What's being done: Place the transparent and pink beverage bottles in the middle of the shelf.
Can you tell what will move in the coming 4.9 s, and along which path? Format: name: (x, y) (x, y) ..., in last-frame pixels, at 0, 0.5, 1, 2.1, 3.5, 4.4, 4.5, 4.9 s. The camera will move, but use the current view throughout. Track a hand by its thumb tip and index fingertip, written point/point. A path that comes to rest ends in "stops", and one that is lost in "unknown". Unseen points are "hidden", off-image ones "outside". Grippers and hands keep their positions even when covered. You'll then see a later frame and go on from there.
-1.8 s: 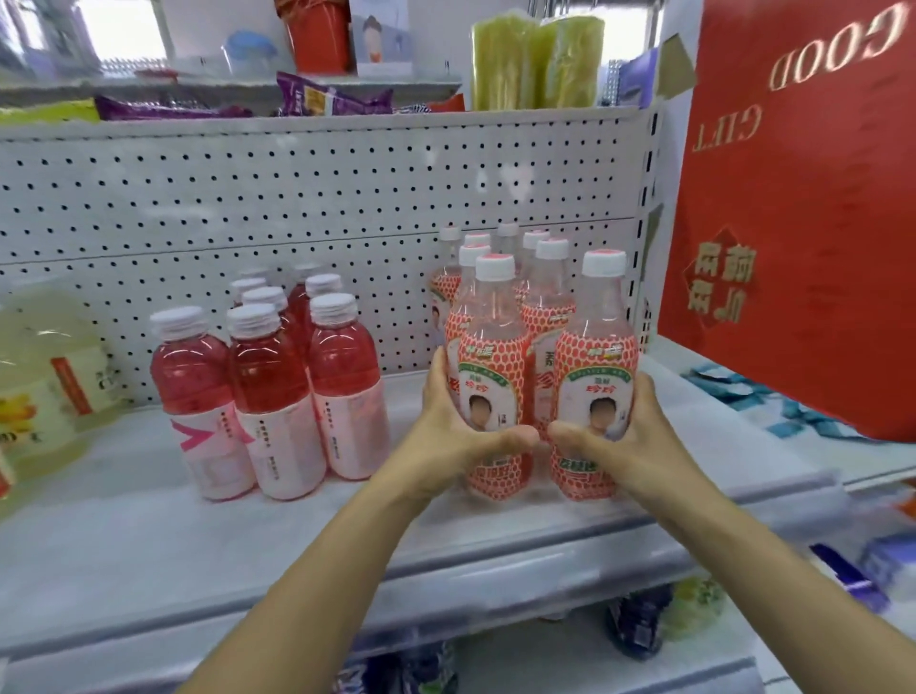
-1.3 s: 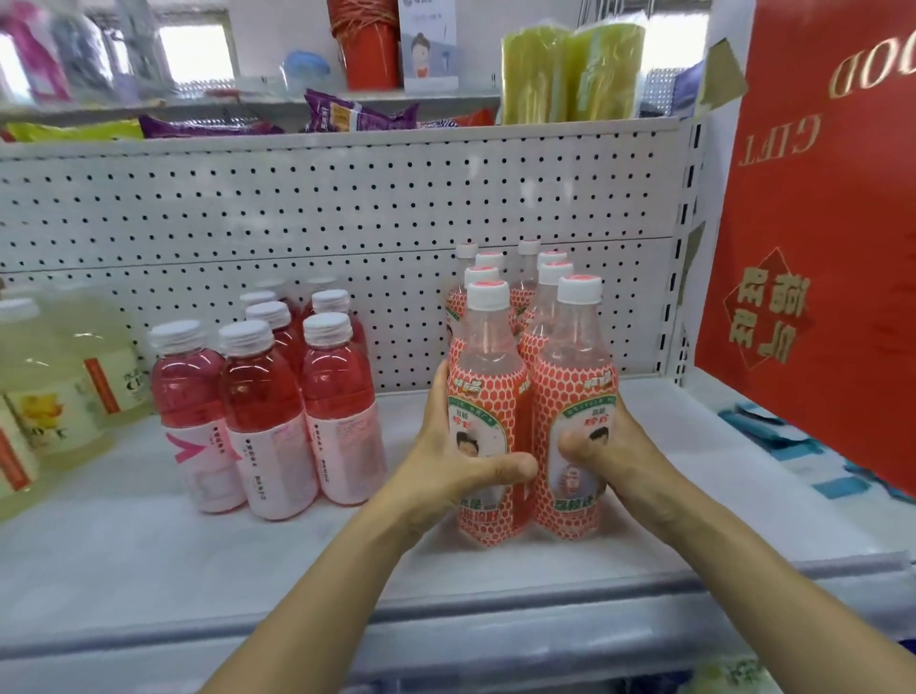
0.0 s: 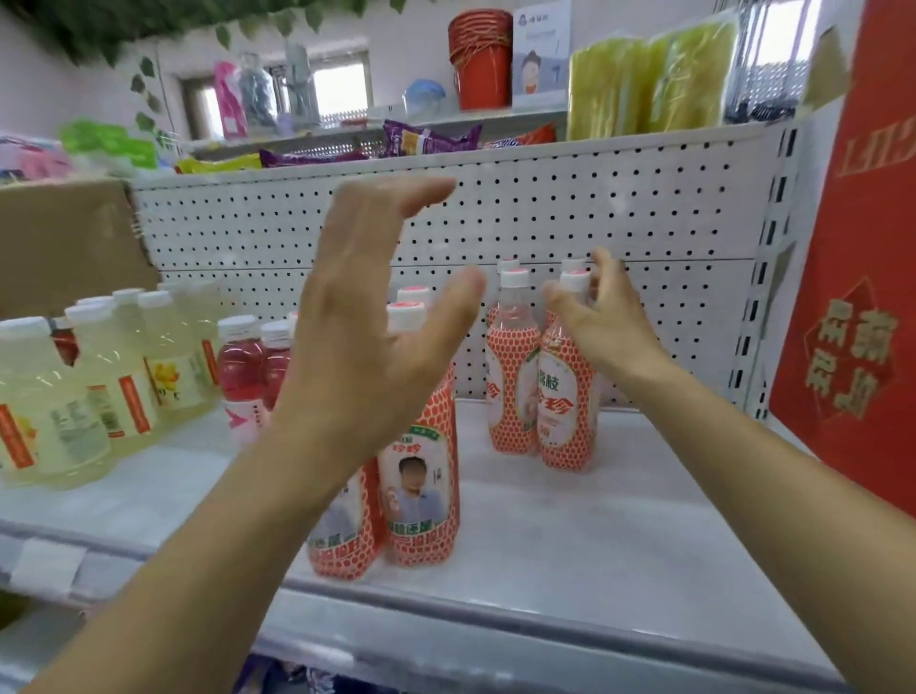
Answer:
clear lychee soda bottle with red patterned label: (511, 365) (514, 374) (494, 381) (488, 394) (522, 386) (550, 380) stops
clear lychee soda bottle with red patterned label: (568, 379) (638, 386) (650, 387) (650, 392) (651, 384) (650, 385) (647, 385) (643, 390)
clear lychee soda bottle with red patterned label: (500, 327) (500, 327) (500, 327) (549, 323) (593, 324) stops
clear lychee soda bottle with red patterned label: (549, 315) (549, 315) (549, 315) (595, 319) (615, 335) stops
left hand: (472, 264)/(449, 181) (528, 290)/(535, 266) (505, 311)/(507, 310) (573, 273)/(554, 279) (571, 297)/(564, 290) (586, 387)/(540, 334) (612, 397)/(532, 345) (595, 460)/(533, 412)
right hand: (546, 281)/(586, 248) (629, 291)/(631, 276) (604, 274)/(617, 276) (600, 270)/(598, 268) (629, 307)/(642, 288) (621, 396)/(659, 339) (601, 393)/(662, 346) (607, 448)/(647, 397)

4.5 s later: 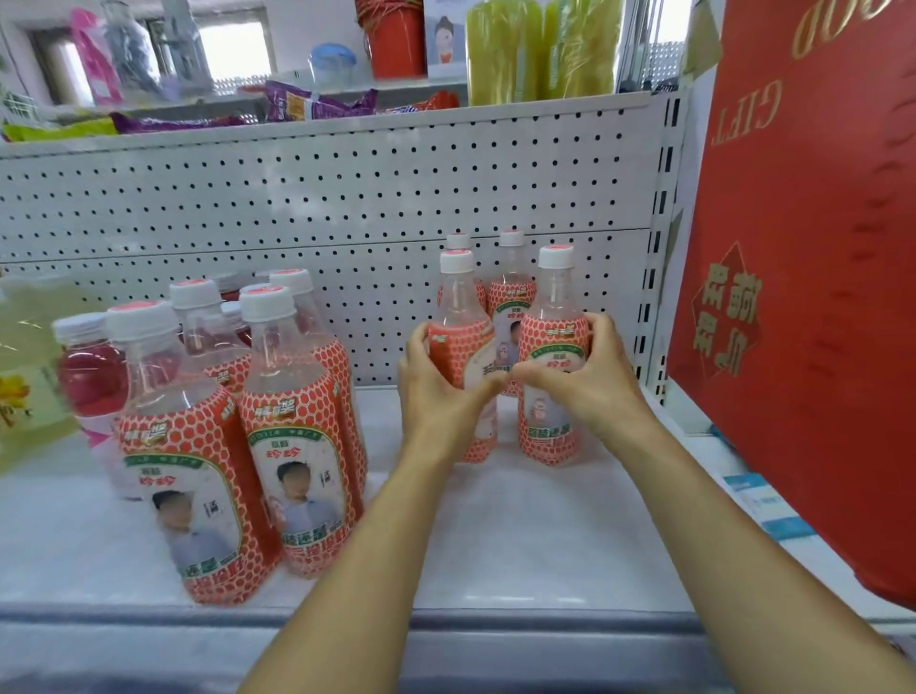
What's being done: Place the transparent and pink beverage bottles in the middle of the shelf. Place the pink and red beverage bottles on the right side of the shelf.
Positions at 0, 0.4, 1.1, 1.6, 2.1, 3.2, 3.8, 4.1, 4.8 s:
clear lychee soda bottle with red patterned label: (296, 444) (296, 444) (296, 444) (296, 444) (296, 444) (335, 416) (550, 382) (537, 368) (517, 345)
clear lychee soda bottle with red patterned label: (193, 467) (193, 467) (193, 467) (193, 467) (193, 467) (261, 421) (469, 381) (467, 365) (435, 343)
clear lychee soda bottle with red patterned label: (462, 361) (459, 366) (460, 360) (460, 339) (459, 337) (437, 313) stops
clear lychee soda bottle with red patterned label: (552, 358) (550, 363) (547, 359) (522, 336) (520, 335) (472, 331) stops
left hand: (518, 373)/(438, 324) (507, 437)/(446, 394) (492, 432)/(445, 380) (502, 396)/(436, 350) (509, 395)/(432, 350) (266, 534)/(211, 490) (491, 458)/(440, 422) (489, 427)/(446, 396) (285, 469)/(219, 433)
right hand: (505, 370)/(566, 317) (517, 424)/(555, 369) (513, 420)/(559, 374) (502, 391)/(538, 355) (500, 391)/(542, 350) (261, 531)/(330, 456) (507, 449)/(547, 401) (501, 430)/(541, 387) (338, 439)/(390, 357)

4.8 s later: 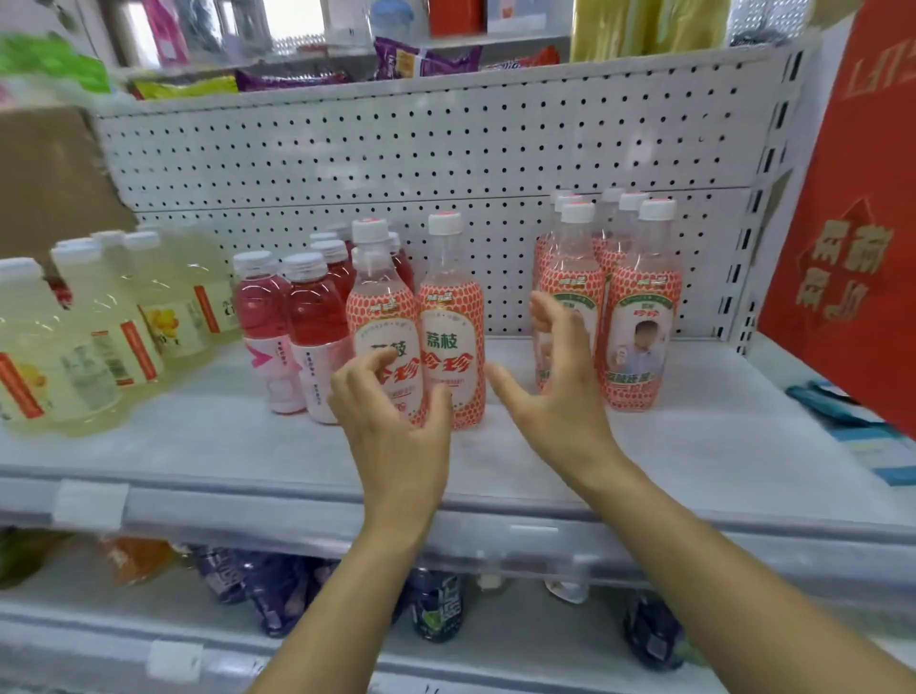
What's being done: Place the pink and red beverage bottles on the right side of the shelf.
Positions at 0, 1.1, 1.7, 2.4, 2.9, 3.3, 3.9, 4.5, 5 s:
clear lychee soda bottle with red patterned label: (385, 329) (442, 355) (572, 342) (580, 338) (405, 331) stops
clear lychee soda bottle with red patterned label: (451, 326) (539, 359) (669, 350) (673, 344) (633, 340) hidden hidden hidden hidden
pink drink bottle with V label: (268, 336) (268, 336) (268, 336) (268, 336) (268, 336) (279, 337) (226, 341) stops
pink drink bottle with V label: (338, 279) (338, 279) (338, 279) (338, 279) (338, 279) (353, 324) (424, 334) (455, 288) (455, 288)
pink drink bottle with V label: hidden (335, 277) (335, 277) (335, 277) (335, 277) (335, 277) (335, 277) (325, 295) (278, 311)
pink drink bottle with V label: hidden hidden hidden hidden (384, 274) (384, 274) (384, 274) (386, 296) (385, 291)
left hand: (444, 384)/(393, 349) (494, 430)/(454, 375) (596, 429)/(561, 368) (614, 417)/(558, 353) (400, 353)/(383, 312) (284, 256)/(290, 250) (234, 270)/(231, 257) (328, 270)/(349, 260) (262, 266)/(276, 254)
right hand: (488, 361)/(531, 293) (486, 426)/(530, 355) (614, 416)/(663, 360) (641, 399)/(716, 326) (426, 370)/(426, 313) (337, 246)/(340, 249) (396, 271)/(416, 242) (365, 263)/(372, 251) (340, 216)/(369, 237)

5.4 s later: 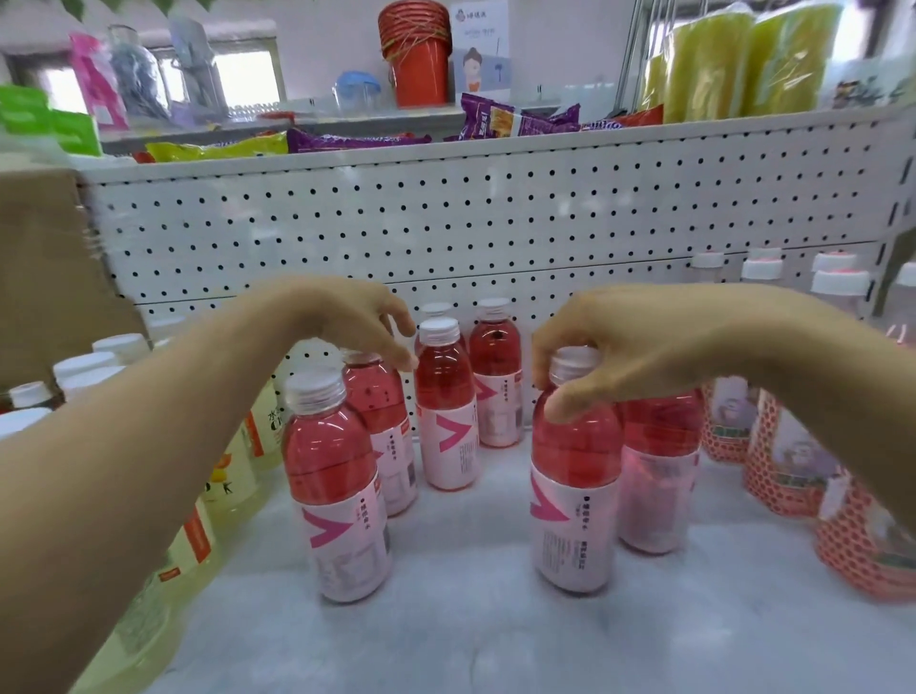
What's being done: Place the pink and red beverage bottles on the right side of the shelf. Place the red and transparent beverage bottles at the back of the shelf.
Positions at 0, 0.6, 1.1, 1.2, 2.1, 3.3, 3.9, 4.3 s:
pink drink bottle with V label: (575, 475) (642, 488) stops
pink drink bottle with V label: (447, 406) (434, 405) (433, 404) (434, 404) (436, 411) (436, 411) (449, 408) (478, 402)
pink drink bottle with V label: (585, 397) (584, 396) (567, 389) (575, 389) (597, 390) (597, 390) (582, 390) (557, 391)
pink drink bottle with V label: (431, 332) (431, 332) (431, 332) (431, 332) (463, 338) (481, 361) stops
pink drink bottle with V label: (495, 375) (495, 375) (495, 375) (495, 375) (504, 333) (534, 352) stops
left hand: (415, 362)/(414, 335) (434, 355)/(454, 337) (429, 356)/(454, 339) (427, 358)/(454, 341) (461, 330)/(467, 310) (487, 330)/(484, 297) (469, 346)/(449, 341) (496, 339)/(473, 336)
right hand: (537, 419)/(541, 397) (550, 330)/(578, 317) (562, 340)/(555, 329) (578, 338)/(562, 329) (500, 329)/(496, 311) (529, 322)/(511, 292) (575, 350)/(559, 337) (544, 349)/(528, 336)

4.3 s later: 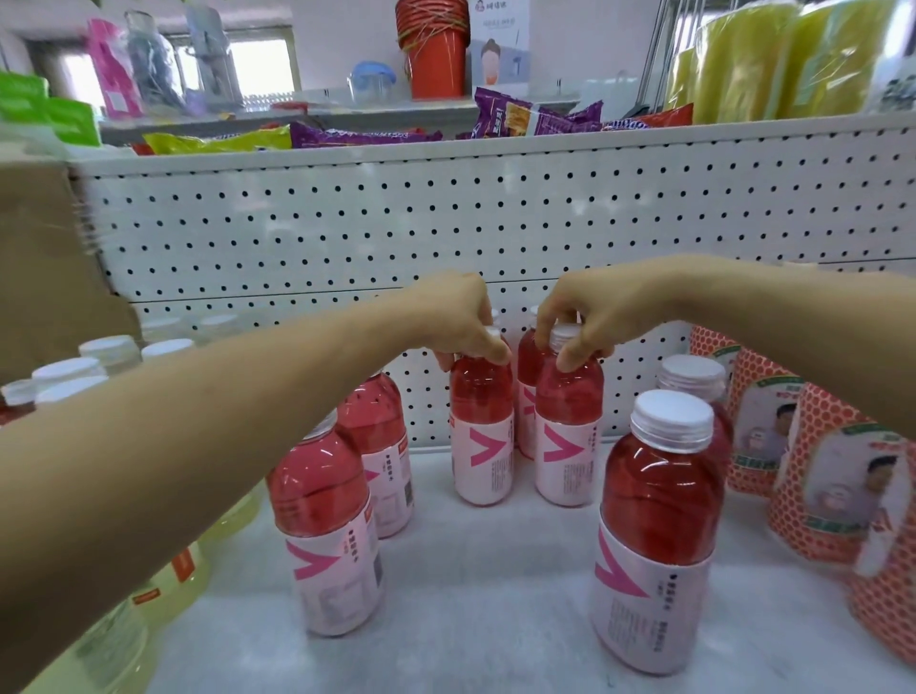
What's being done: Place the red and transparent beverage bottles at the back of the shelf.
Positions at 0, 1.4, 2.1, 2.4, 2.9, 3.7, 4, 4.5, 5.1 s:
pink drink bottle with V label: (326, 527) (326, 527) (326, 527) (326, 527) (326, 527) (326, 527) (326, 527) (265, 495) (293, 528)
pink drink bottle with V label: (657, 534) (657, 534) (593, 507) (517, 482) (516, 463) (495, 453) (485, 445) stops
pink drink bottle with V label: (701, 415) (701, 415) (674, 481) (655, 492) (613, 462) (584, 450) (574, 427) stops
pink drink bottle with V label: (376, 451) (376, 451) (376, 451) (376, 451) (376, 451) (376, 451) (376, 451) (369, 437) (435, 534)
pink drink bottle with V label: (482, 418) (493, 417) (479, 385) stops
left hand: (504, 353)/(480, 349) (521, 349)/(499, 330) (625, 435)/(604, 382) (558, 404)/(503, 369) (565, 556)/(508, 466) (538, 530)/(490, 465) (449, 567)/(394, 512) (325, 542)/(259, 502) (355, 619)/(308, 536)
right hand: (555, 367)/(539, 352) (554, 363)/(525, 329) (642, 382)/(635, 356) (601, 388)/(636, 378) (573, 563)/(606, 473) (550, 529)/(592, 456) (574, 486)/(604, 417) (335, 518)/(410, 430) (392, 645)/(439, 521)

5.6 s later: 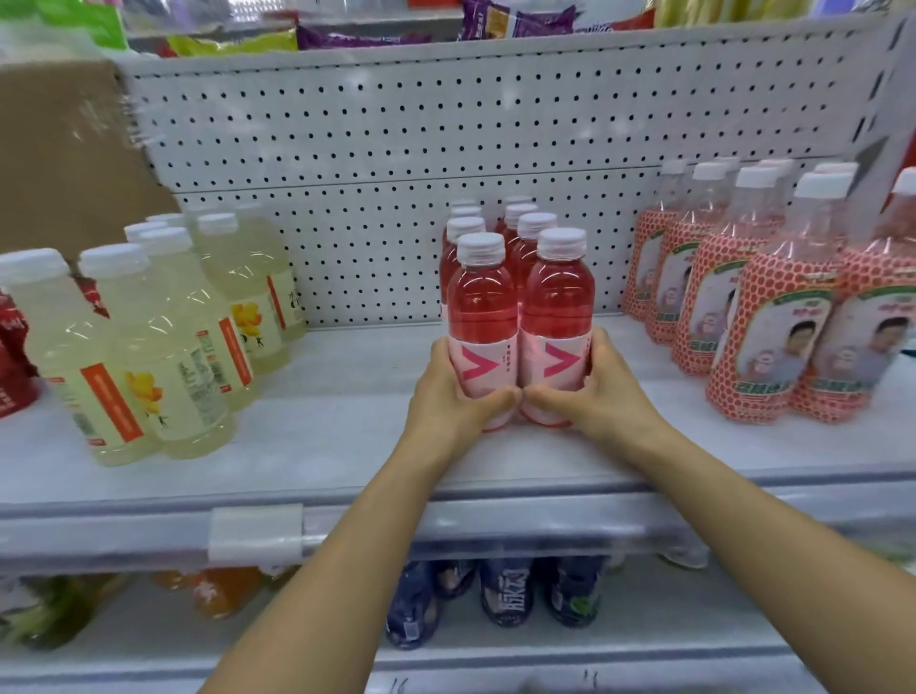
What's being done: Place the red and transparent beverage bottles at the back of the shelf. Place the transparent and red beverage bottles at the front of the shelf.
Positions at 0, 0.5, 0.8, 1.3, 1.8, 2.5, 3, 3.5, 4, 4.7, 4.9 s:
pale yellow C100 drink bottle: (79, 361) (79, 361) (79, 361) (79, 361) (79, 361) (26, 333) (33, 337) stops
pale yellow C100 drink bottle: (160, 355) (160, 355) (160, 355) (160, 355) (160, 355) (323, 310) stops
pale yellow C100 drink bottle: (205, 322) (205, 322) (205, 322) (205, 322) (205, 322) (205, 322) (209, 323) (268, 339) (256, 258) (348, 274) (350, 275)
pale yellow C100 drink bottle: hidden hidden hidden hidden (126, 297) (126, 297) (153, 310) (93, 339) (110, 340) stops
pale yellow C100 drink bottle: hidden hidden hidden hidden hidden (152, 227) (152, 227) (152, 227) (152, 227) (264, 252) (281, 265)
left hand: (520, 399)/(478, 350) (517, 395)/(474, 346) (516, 391)/(474, 348) (393, 446)/(360, 383) (43, 271)/outside (33, 271)/(2, 237) (174, 241)/(191, 230) (88, 289)/(92, 280) (182, 187)/(204, 187) (266, 219)/(288, 215) (293, 221)/(304, 215)
right hand: (526, 398)/(556, 337) (529, 392)/(562, 338) (531, 393)/(562, 342) (456, 412)/(456, 373) (33, 270)/(110, 213) (287, 259)/(323, 218) (150, 262)/(165, 233) (209, 276)/(213, 253) (202, 199)/(205, 179) (321, 227)/(322, 214) (321, 220)/(336, 209)

